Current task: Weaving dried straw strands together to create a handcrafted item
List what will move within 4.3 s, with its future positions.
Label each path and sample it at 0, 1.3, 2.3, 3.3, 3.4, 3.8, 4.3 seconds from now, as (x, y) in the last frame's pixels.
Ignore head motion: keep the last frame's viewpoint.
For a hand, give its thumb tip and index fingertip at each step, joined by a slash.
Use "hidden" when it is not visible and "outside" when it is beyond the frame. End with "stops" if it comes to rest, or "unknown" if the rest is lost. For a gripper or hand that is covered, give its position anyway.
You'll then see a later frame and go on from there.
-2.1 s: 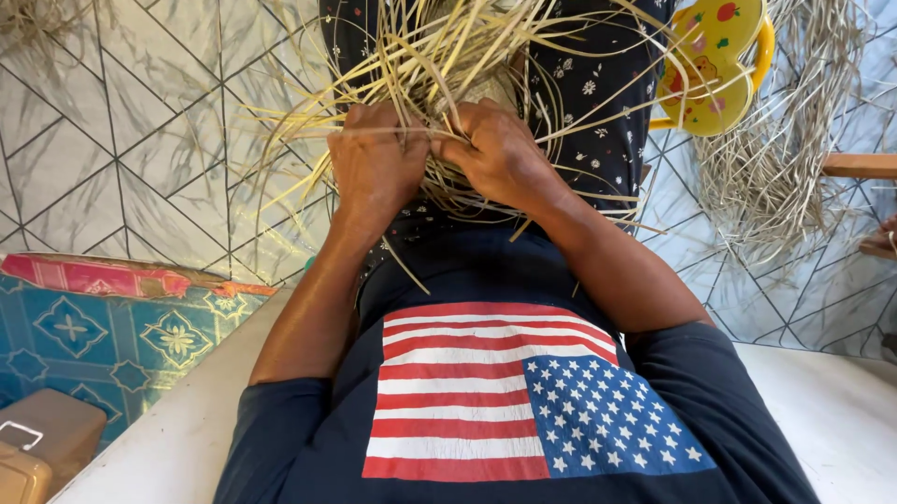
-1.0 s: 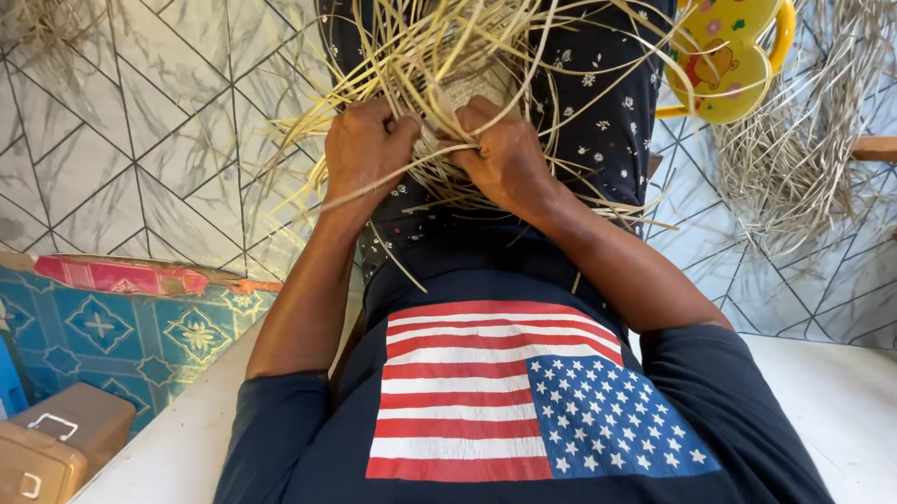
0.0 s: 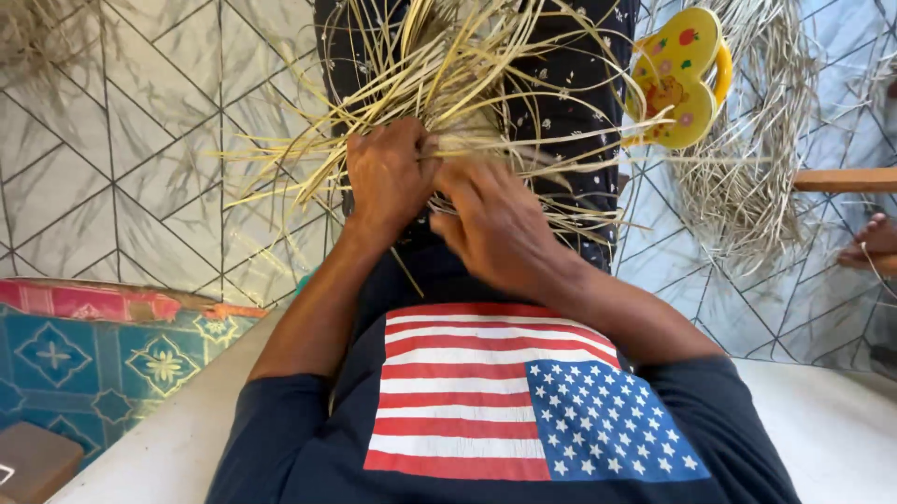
partly woven straw piece with loose strands: (460, 112) (425, 132) (417, 122) (449, 119) (449, 117) (443, 117) (461, 122)
left hand: (429, 149)/(417, 152) (226, 118)/(235, 113) (359, 173)/(359, 179) (409, 147)/(385, 166) (406, 145)/(383, 162) (412, 147)/(397, 153) (413, 144)/(394, 168)
right hand: (438, 229)/(442, 196) (433, 150)/(438, 148) (389, 163)/(396, 168) (426, 153)/(432, 151) (430, 161)/(428, 153) (436, 149)/(430, 142) (419, 192)/(413, 199)

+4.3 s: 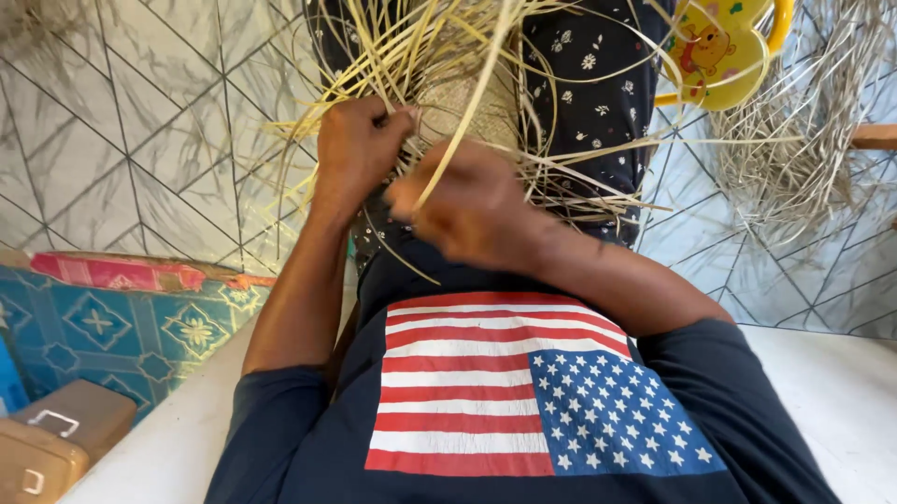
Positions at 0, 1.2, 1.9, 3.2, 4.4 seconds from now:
partly woven straw piece with loose strands: (462, 91) (446, 102) (443, 101) (453, 74) (432, 89)
left hand: (412, 113)/(392, 140) (389, 160)/(368, 158) (398, 157)/(389, 155) (414, 86)/(406, 81) (360, 150)/(352, 131)
right hand: (409, 184)/(403, 190) (427, 144)/(430, 141) (446, 134)/(441, 127) (424, 90)/(435, 104) (568, 190)/(579, 152)

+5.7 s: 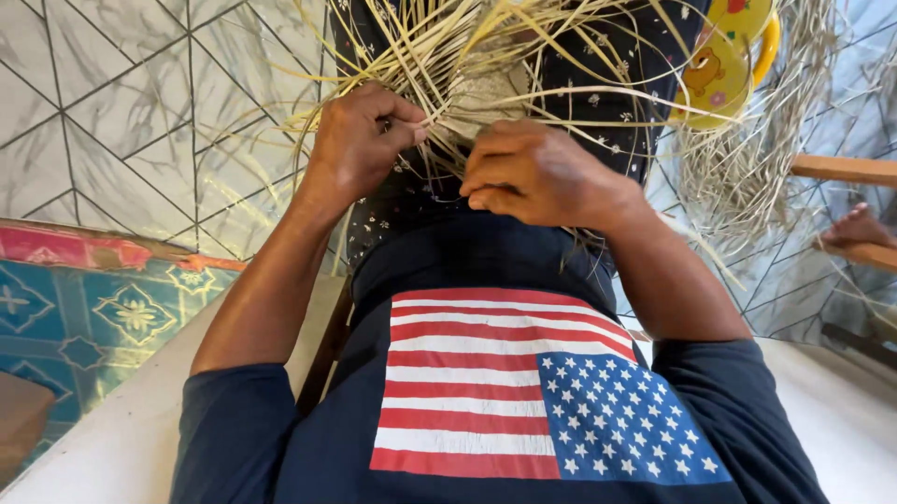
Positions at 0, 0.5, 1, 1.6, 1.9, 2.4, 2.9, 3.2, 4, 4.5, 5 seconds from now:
partly woven straw piece with loose strands: (476, 95) (485, 92) (499, 94) (490, 81) (501, 92) (493, 82) (494, 87) (482, 94) (488, 86) stops
left hand: (423, 130)/(421, 121) (429, 130)/(431, 113) (431, 133)/(423, 126) (405, 118)/(411, 113) (400, 120)/(402, 130) (436, 120)/(425, 131) (419, 128)/(419, 113) (419, 126)/(413, 136) (423, 111)/(408, 121) (422, 107)/(404, 119) (427, 121)/(414, 120)
right hand: (467, 201)/(463, 188) (471, 113)/(466, 120) (434, 79)/(439, 100) (443, 173)/(440, 164) (514, 122)/(503, 134) (441, 124)/(465, 140) (432, 103)/(432, 100) (419, 106)/(428, 111) (450, 100)/(462, 102) (443, 118)/(460, 133) (447, 98)/(460, 106)

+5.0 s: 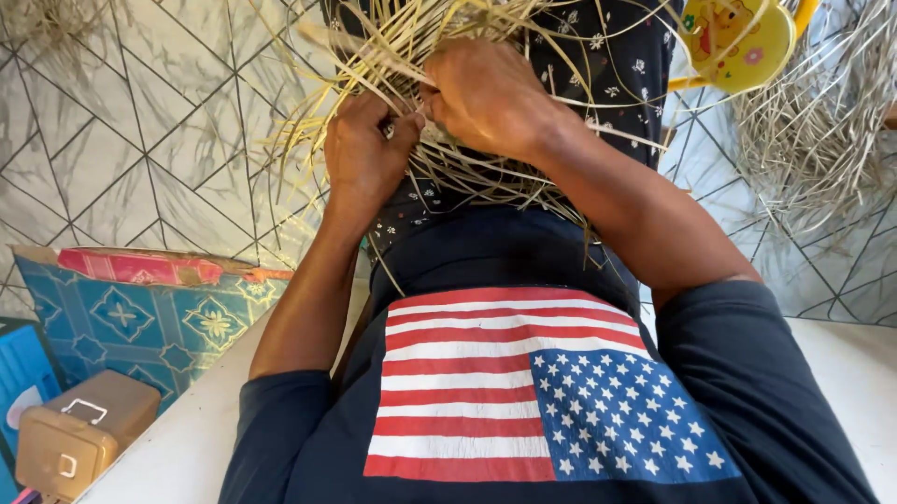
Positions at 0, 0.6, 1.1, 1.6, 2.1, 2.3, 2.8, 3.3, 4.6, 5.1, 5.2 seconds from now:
left hand: (413, 122)/(400, 122) (417, 101)/(413, 109) (405, 102)/(385, 121) (410, 105)/(380, 131) (410, 92)/(404, 128) (416, 106)/(397, 113) (416, 97)/(403, 113) (423, 112)/(405, 112) (431, 94)/(421, 79) outside/(386, 0) outside
right hand: (421, 97)/(437, 102) (440, 155)/(452, 164) (438, 122)/(457, 104) (444, 128)/(458, 106) (447, 110)/(465, 104) (436, 122)/(459, 103) (446, 123)/(468, 111) (409, 77)/(432, 98) (643, 380)/(607, 360) (452, 155)/(456, 110) (453, 157)/(455, 112)

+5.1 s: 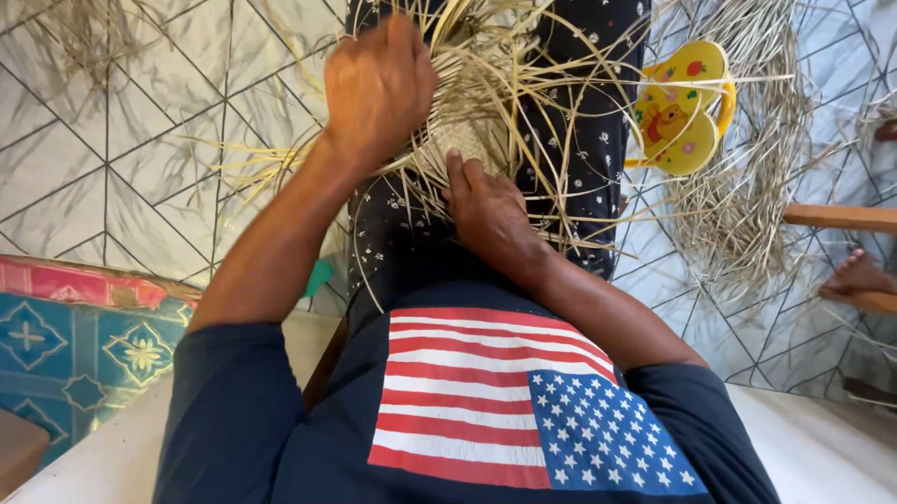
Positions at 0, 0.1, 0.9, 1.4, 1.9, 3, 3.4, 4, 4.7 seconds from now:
partly woven straw piece with loose strands: (462, 133) (459, 136) (442, 138) (428, 129) (433, 137) (451, 137) stops
left hand: (405, 45)/(413, 54) (389, 4)/(393, 26) (400, 173)/(376, 161) (403, 175)/(388, 164) (377, 188)/(373, 124) (365, 156)/(345, 104) (363, 156)/(347, 104) (365, 157)/(349, 103) (261, 135)/(215, 86)
right hand: (445, 191)/(454, 153) (445, 193)/(452, 154) (407, 164)/(400, 148) (413, 174)/(419, 166) (409, 244)/(442, 146) (436, 228)/(434, 158) (440, 233)/(440, 159) stops

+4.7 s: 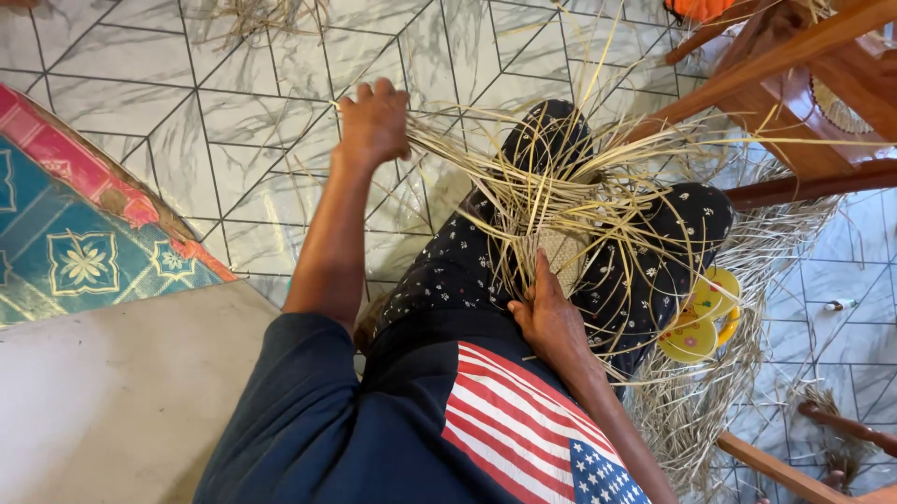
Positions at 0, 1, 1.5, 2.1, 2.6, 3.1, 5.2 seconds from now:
partly woven straw piece with loose strands: (556, 235) (569, 232) (566, 234) (572, 239) (571, 231) (579, 233) (633, 248)
left hand: (410, 155)/(402, 104) (566, 253)/(591, 116) (544, 179)/(543, 168) (549, 220)/(526, 224) (551, 247)/(529, 239) (560, 245)/(562, 231) (560, 230)/(544, 235)
right hand: (510, 305)/(541, 250) (513, 304)/(541, 248) (511, 303)/(546, 248) (522, 306)/(558, 257) (570, 240)/(565, 224) (575, 226)/(565, 220) (514, 402)/(485, 400)

